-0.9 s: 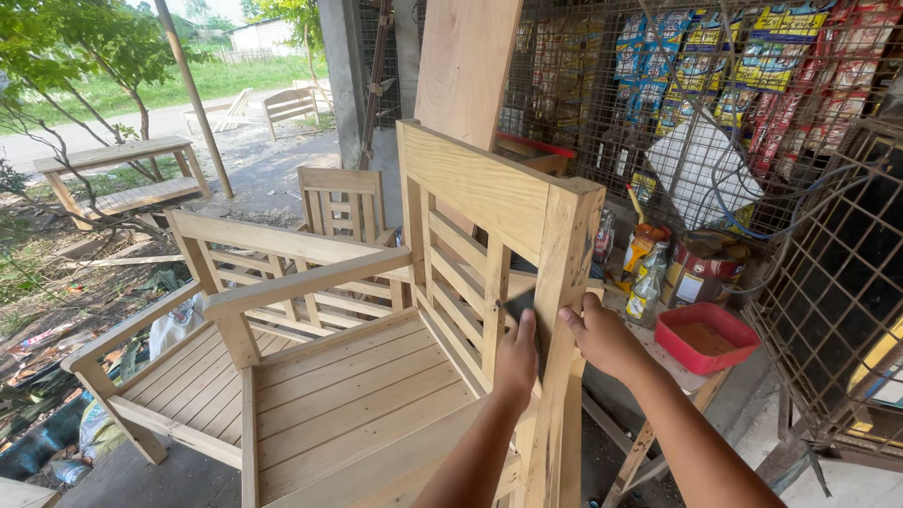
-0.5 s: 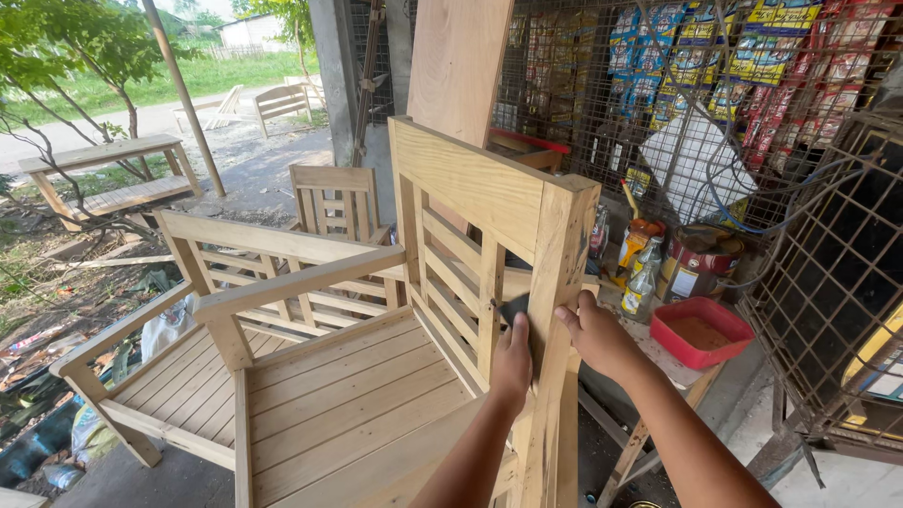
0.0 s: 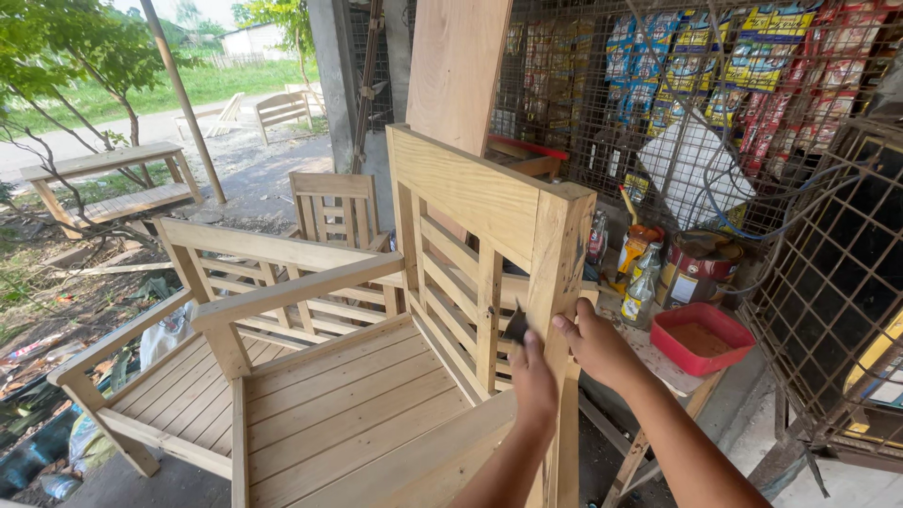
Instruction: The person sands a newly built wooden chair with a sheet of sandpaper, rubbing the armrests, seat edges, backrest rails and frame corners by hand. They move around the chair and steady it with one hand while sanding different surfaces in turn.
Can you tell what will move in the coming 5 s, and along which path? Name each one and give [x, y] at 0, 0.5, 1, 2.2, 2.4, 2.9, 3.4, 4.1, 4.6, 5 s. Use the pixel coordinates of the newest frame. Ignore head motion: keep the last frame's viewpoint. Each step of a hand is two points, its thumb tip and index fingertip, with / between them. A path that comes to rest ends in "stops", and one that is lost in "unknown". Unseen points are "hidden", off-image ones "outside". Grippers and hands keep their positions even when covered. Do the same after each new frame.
black sandpaper sheet: [518, 327] [534, 302] [521, 318] [508, 348] [519, 286] [503, 339] [514, 321] [497, 333] [492, 313] [504, 307]
left hand: [534, 327]/[553, 338] [548, 338]/[545, 319] [532, 327]/[532, 310] [521, 338]/[528, 337] [521, 324]/[535, 324] [511, 335]/[520, 331] [521, 339]/[543, 350] [500, 339]/[523, 350] [500, 334]/[526, 355] [514, 331]/[537, 359]
right hand: [556, 318]/[576, 324] [556, 321]/[563, 317] [549, 322]/[557, 316] [551, 328]/[554, 318] [552, 327]/[557, 314] [551, 326]/[552, 318] [553, 330]/[552, 316] [547, 344]/[538, 311] [534, 340]/[527, 309] [541, 336]/[537, 313]

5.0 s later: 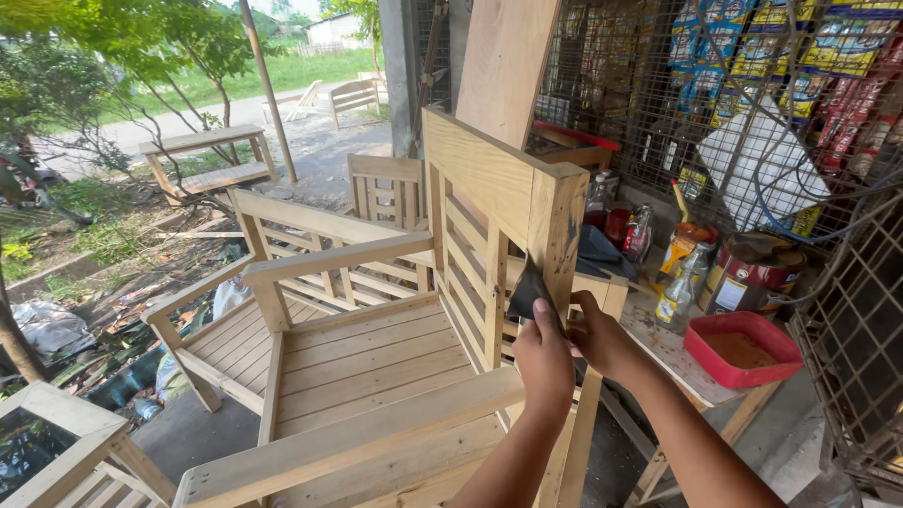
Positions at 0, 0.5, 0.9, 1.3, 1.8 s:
black sandpaper sheet: [531, 294] [542, 320] [539, 314] [534, 332] [524, 362]
left hand: [537, 318]/[560, 349] [541, 329]/[565, 362] [536, 334]/[564, 353] [525, 334]/[556, 351] [529, 356]/[554, 385]
right hand: [569, 328]/[568, 304] [573, 337]/[570, 309] [576, 339]/[570, 309] [573, 338]/[568, 308] [579, 345]/[572, 313]

